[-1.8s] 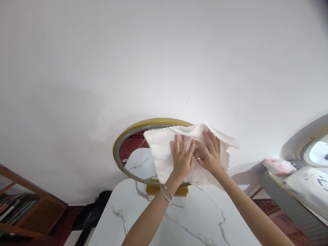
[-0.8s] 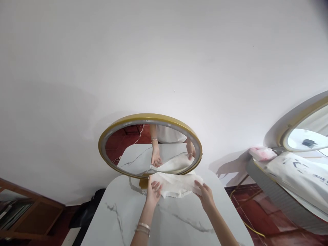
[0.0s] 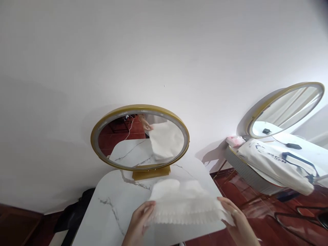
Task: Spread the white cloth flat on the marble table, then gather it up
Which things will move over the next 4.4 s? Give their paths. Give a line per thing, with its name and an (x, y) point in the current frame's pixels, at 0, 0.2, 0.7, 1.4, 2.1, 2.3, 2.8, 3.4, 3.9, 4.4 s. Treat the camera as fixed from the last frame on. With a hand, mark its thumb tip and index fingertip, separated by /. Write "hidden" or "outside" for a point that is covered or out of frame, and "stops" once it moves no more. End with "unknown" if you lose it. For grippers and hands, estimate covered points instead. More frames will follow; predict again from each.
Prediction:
white cloth: (186, 204) (199, 224) (195, 206) (191, 190) (188, 185) (189, 187) (192, 189) (190, 176) (193, 200) (194, 198)
left hand: (153, 204)/(151, 203) (151, 207)/(152, 205) (165, 177)/(167, 178) (180, 174)/(173, 169) (177, 178)/(172, 168) (180, 169)/(173, 163) (188, 203)/(186, 188) (186, 180)/(184, 169) (190, 214)/(188, 198) (178, 183)/(174, 172)
right hand: (222, 204)/(219, 197) (246, 204)/(239, 198) (208, 171)/(208, 172) (179, 177)/(179, 169) (188, 179)/(189, 169) (188, 169)/(188, 162) (197, 190)/(198, 177) (193, 168)/(195, 162) (204, 209)/(206, 194) (197, 198)/(198, 184)

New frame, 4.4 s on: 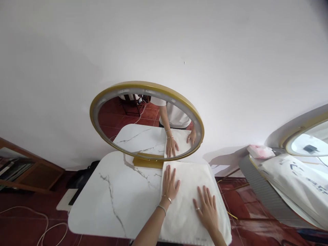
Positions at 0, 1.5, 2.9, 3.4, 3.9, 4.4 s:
white cloth: (191, 200) (135, 204) (119, 179) (116, 188) (118, 176) (105, 197)
left hand: (177, 180)/(175, 168) (127, 211)/(128, 195) (118, 161)/(120, 153) (116, 173)/(117, 163) (113, 173)/(113, 163) (96, 196)/(96, 184)
right hand: (194, 201)/(199, 188) (138, 189)/(145, 178) (127, 159)/(134, 152) (125, 171)/(124, 160) (121, 161)/(124, 156) (96, 205)/(98, 189)

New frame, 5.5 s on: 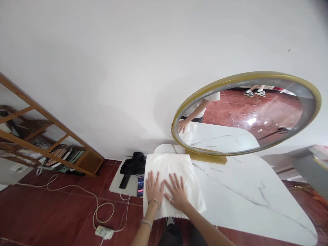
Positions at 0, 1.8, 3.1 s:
white cloth: (172, 184) (260, 122) (238, 109)
left hand: (161, 182)/(158, 172) (257, 77)/(274, 53) (210, 91)/(215, 76)
right hand: (166, 194)/(164, 181) (289, 124)/(276, 111) (227, 90)/(227, 71)

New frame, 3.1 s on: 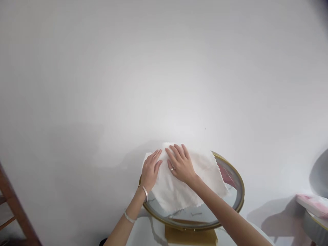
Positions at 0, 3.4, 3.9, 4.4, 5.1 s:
white cloth: (182, 176) (192, 236) (201, 183) (220, 227) (218, 228)
left hand: (161, 161)/(162, 150) (181, 241)/(183, 234) (184, 185)/(193, 174) (209, 238)/(214, 221) (190, 214)/(190, 213)

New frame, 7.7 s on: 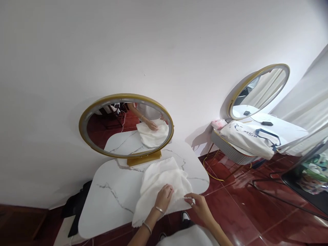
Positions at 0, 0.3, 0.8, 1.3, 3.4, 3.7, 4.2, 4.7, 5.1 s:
white cloth: (161, 188) (161, 188) (161, 192) (161, 189) hidden (185, 183) (182, 176) (178, 164) (180, 167)
left hand: (176, 193)/(177, 195) (182, 196)/(182, 196) (171, 182)/(171, 181) (169, 177)/(169, 176) unknown
right hand: (185, 198)/(184, 200) (185, 191)/(186, 194) (183, 192)/(184, 193) (173, 178)/(174, 177) unknown

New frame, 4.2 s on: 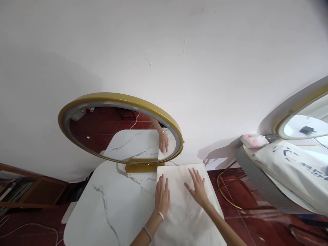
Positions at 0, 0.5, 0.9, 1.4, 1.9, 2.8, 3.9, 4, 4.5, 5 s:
white cloth: (184, 205) (184, 182) (185, 189) (186, 178) (186, 194) (182, 187) (177, 207) (168, 209) (133, 206) (145, 207)
left hand: (166, 187)/(167, 175) (175, 161)/(170, 155) (177, 192)/(176, 179) (181, 175)/(178, 164) (173, 194)/(168, 181) (175, 201)/(174, 187) (167, 199)/(164, 186) (160, 200)/(158, 187) (127, 196)/(126, 184) (146, 201)/(145, 187)
right hand: (187, 179)/(190, 167) (180, 162)/(181, 154) (184, 185)/(185, 173) (188, 162)/(190, 155) (191, 199)/(194, 185) (193, 189)/(196, 178) (182, 184)/(186, 173) (175, 185)/(179, 174) (141, 186)/(143, 174) (155, 186)/(159, 175)

